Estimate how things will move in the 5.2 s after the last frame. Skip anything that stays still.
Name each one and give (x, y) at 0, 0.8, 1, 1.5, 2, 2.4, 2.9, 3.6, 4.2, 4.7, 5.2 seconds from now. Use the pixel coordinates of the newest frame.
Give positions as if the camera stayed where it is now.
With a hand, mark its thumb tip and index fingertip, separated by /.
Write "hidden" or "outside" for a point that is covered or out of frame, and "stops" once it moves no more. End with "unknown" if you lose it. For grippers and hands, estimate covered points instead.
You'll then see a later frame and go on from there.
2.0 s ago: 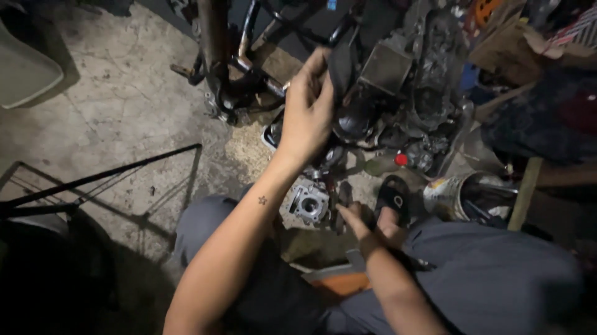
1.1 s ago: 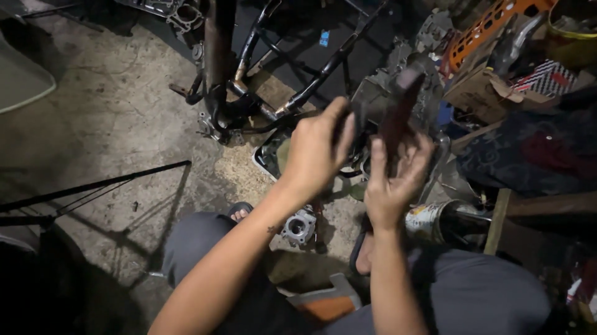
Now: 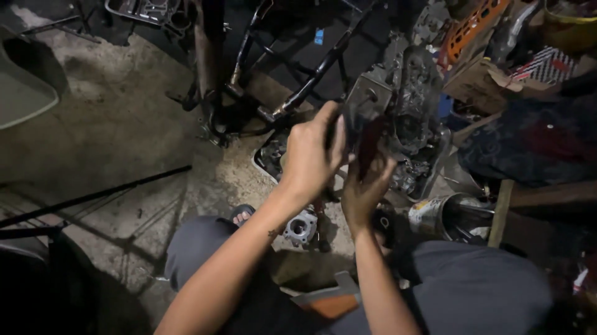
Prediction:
dark round metal engine part: (349, 126) (353, 127) (351, 127) (350, 125) (350, 137) (360, 148) (361, 153) (365, 154) (364, 157) stops
hammer with dark red head: (371, 140) (368, 136) (389, 143) (390, 128) (484, 97) (477, 95) (397, 141) (396, 148) (392, 155) (407, 136) (391, 151)
left hand: (344, 123)/(346, 111) (351, 124)/(359, 121) (344, 124)/(352, 125) (347, 123)/(354, 116) (339, 130)/(350, 116) (326, 147)/(362, 136) (338, 156)/(366, 138) (347, 156)/(365, 146) (352, 160)/(363, 152) (348, 161)/(362, 152) (356, 162)/(362, 158)
right hand: (351, 156)/(375, 146) (349, 150)/(376, 145) (363, 155)/(395, 152) (362, 140)/(399, 139) (451, 110)/(503, 84) (440, 107)/(441, 85) (394, 166)/(378, 133) (403, 145)/(386, 123) (388, 150)/(382, 128) (412, 128)/(405, 111) (407, 139)/(392, 124)

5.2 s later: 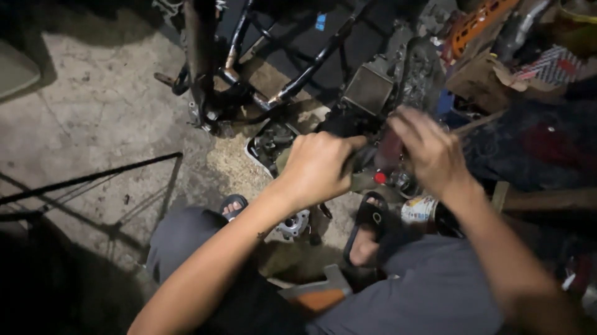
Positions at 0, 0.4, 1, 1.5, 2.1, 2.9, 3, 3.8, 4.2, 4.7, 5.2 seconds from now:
dark round metal engine part: (359, 158) (363, 162) (363, 166) (362, 166) (362, 164) (363, 165) (363, 165) (363, 167) (363, 170) (365, 166) (358, 164)
hammer with dark red head: (389, 149) (395, 143) (392, 145) (393, 168) (407, 160) (398, 139) (420, 139) (394, 165) (398, 160) (412, 145) (392, 143)
left hand: (352, 161)/(359, 156) (353, 166)/(361, 162) (351, 171)/(360, 164) (351, 170)/(359, 162) (352, 168)/(362, 160) (348, 169)/(366, 157) (349, 171)/(365, 157) (355, 164)/(374, 154) (360, 165)/(379, 154) (354, 164)/(370, 154) (348, 166)/(367, 149)
right hand: (407, 137)/(392, 120) (416, 131)/(405, 115) (424, 136)/(407, 117) (402, 151)/(394, 129) (419, 141)/(406, 124) (431, 134)/(415, 117) (437, 138)/(423, 110) (404, 145)/(390, 128) (410, 146)/(400, 127) (426, 129)/(413, 111) (418, 132)/(402, 116)

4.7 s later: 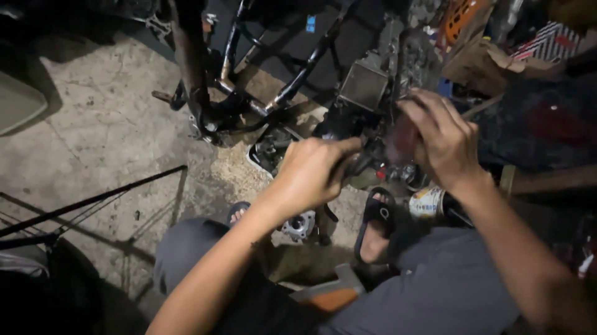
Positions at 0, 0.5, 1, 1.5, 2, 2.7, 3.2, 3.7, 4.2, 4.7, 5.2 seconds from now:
dark round metal engine part: (357, 163) (351, 161) (350, 160) (356, 157) (356, 155) (358, 150) (352, 151) (355, 156) (349, 161) (352, 163) (354, 168)
hammer with dark red head: (403, 138) (385, 138) (393, 152) (395, 126) (454, 95) (449, 122) (412, 136) (391, 154) (404, 126) (379, 157) (404, 138)
left hand: (346, 162)/(362, 151) (340, 164)/(359, 146) (337, 165)/(354, 149) (342, 167)/(358, 149) (341, 166)/(362, 146) (351, 155)/(357, 151) (327, 154)/(355, 135) (342, 159)/(358, 140) (337, 168)/(351, 153) (343, 166)/(354, 152) (329, 176)/(357, 150)
right hand: (416, 121)/(400, 104) (410, 124)/(392, 110) (406, 135)/(393, 117) (421, 116)/(406, 101) (418, 116)/(423, 108) (390, 162)/(399, 143) (408, 137)/(412, 113) (411, 125)/(398, 111) (431, 119)/(406, 103) (402, 139)/(378, 125) (423, 101)/(408, 98)

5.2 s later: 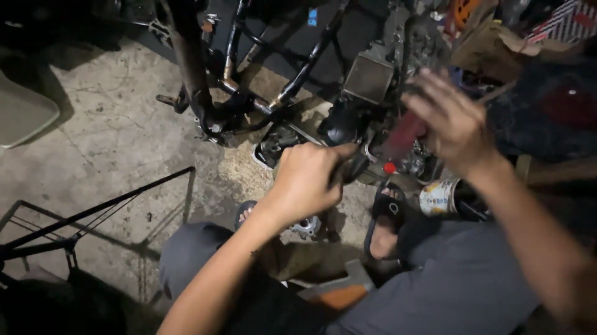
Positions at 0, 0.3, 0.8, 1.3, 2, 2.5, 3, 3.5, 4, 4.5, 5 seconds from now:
dark round metal engine part: (353, 167) (350, 164) (345, 152) (350, 147) (345, 148) (349, 151) (347, 158) (355, 160) (350, 153) (352, 144) (347, 145)
hammer with dark red head: (404, 134) (402, 127) (447, 88) (437, 107) (378, 146) (408, 116) (387, 133) (391, 155) (407, 105) (431, 115) (429, 105)
left hand: (328, 177)/(356, 149) (327, 170)/(352, 153) (318, 160)/(343, 149) (338, 151)/(345, 147) (325, 151)/(349, 138) (327, 156)/(350, 140) (341, 160)/(350, 152) (341, 163)/(355, 150) (339, 156)/(351, 142) (339, 153)/(346, 146) (334, 155)/(342, 148)
right hand: (423, 95)/(406, 92) (440, 104)/(406, 91) (419, 117)/(416, 116) (391, 153)/(390, 142) (406, 120)/(384, 112) (446, 103)/(418, 83) (419, 145)/(395, 102) (425, 164)/(392, 120) (445, 109)/(422, 84) (392, 153)/(391, 143) (418, 127)/(420, 108)

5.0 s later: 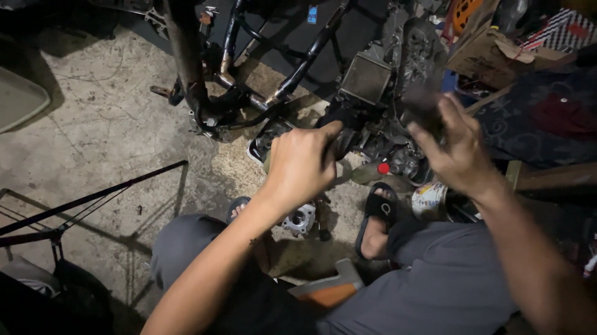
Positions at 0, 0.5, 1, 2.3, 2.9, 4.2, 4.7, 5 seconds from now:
dark round metal engine part: (341, 143) (348, 151) (352, 160) (354, 165) (345, 153) (349, 155) (346, 155) (349, 160)
hammer with dark red head: (424, 107) (403, 145) (395, 128) (413, 132) (395, 134) (399, 147) (387, 131) (382, 148)
left hand: (329, 154)/(336, 147) (332, 158)/(345, 147) (336, 167)/(348, 157) (338, 170)/(351, 160) (332, 156)/(347, 143) (335, 159)/(350, 143) (334, 159)/(350, 146) (341, 161)/(350, 155)
right hand: (413, 129)/(415, 109) (426, 153)/(400, 103) (426, 128)/(405, 94) (422, 116)/(410, 96) (398, 141)/(386, 119) (405, 132)/(389, 115) (406, 118)/(391, 105) (399, 131)/(386, 115)

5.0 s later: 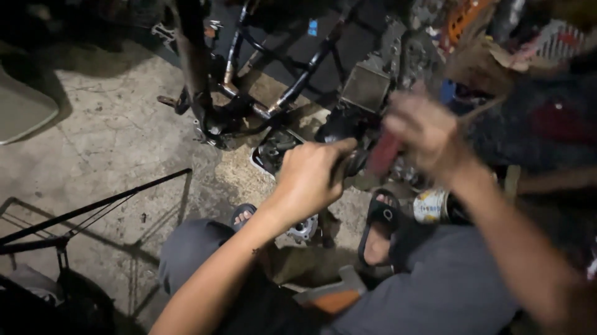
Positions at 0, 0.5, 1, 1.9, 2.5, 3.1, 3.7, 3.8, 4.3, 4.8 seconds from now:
dark round metal engine part: (353, 163) (348, 160) (346, 166) (346, 151) (346, 152) (349, 161) (339, 155) (341, 154) (345, 153) (347, 162)
hammer with dark red head: (384, 152) (402, 133) (374, 163) (426, 156) (430, 116) (377, 160) (437, 118) (422, 140) (421, 139) (398, 137)
left hand: (345, 163)/(354, 158) (344, 156)/(350, 151) (327, 168)/(353, 151) (335, 153)/(338, 153) (341, 159)/(341, 163) (342, 169)/(346, 169) (326, 156)/(343, 150) (330, 154)/(341, 153) (337, 160)/(343, 159) (332, 164)/(349, 150)
right hand: (400, 135)/(387, 120) (398, 108)/(402, 98) (372, 127)/(377, 122) (376, 173)/(382, 151) (395, 137)/(400, 126) (405, 163)/(378, 126) (405, 141)/(409, 147) (388, 174)/(400, 173) (394, 157)/(394, 142) (426, 113)/(408, 101)

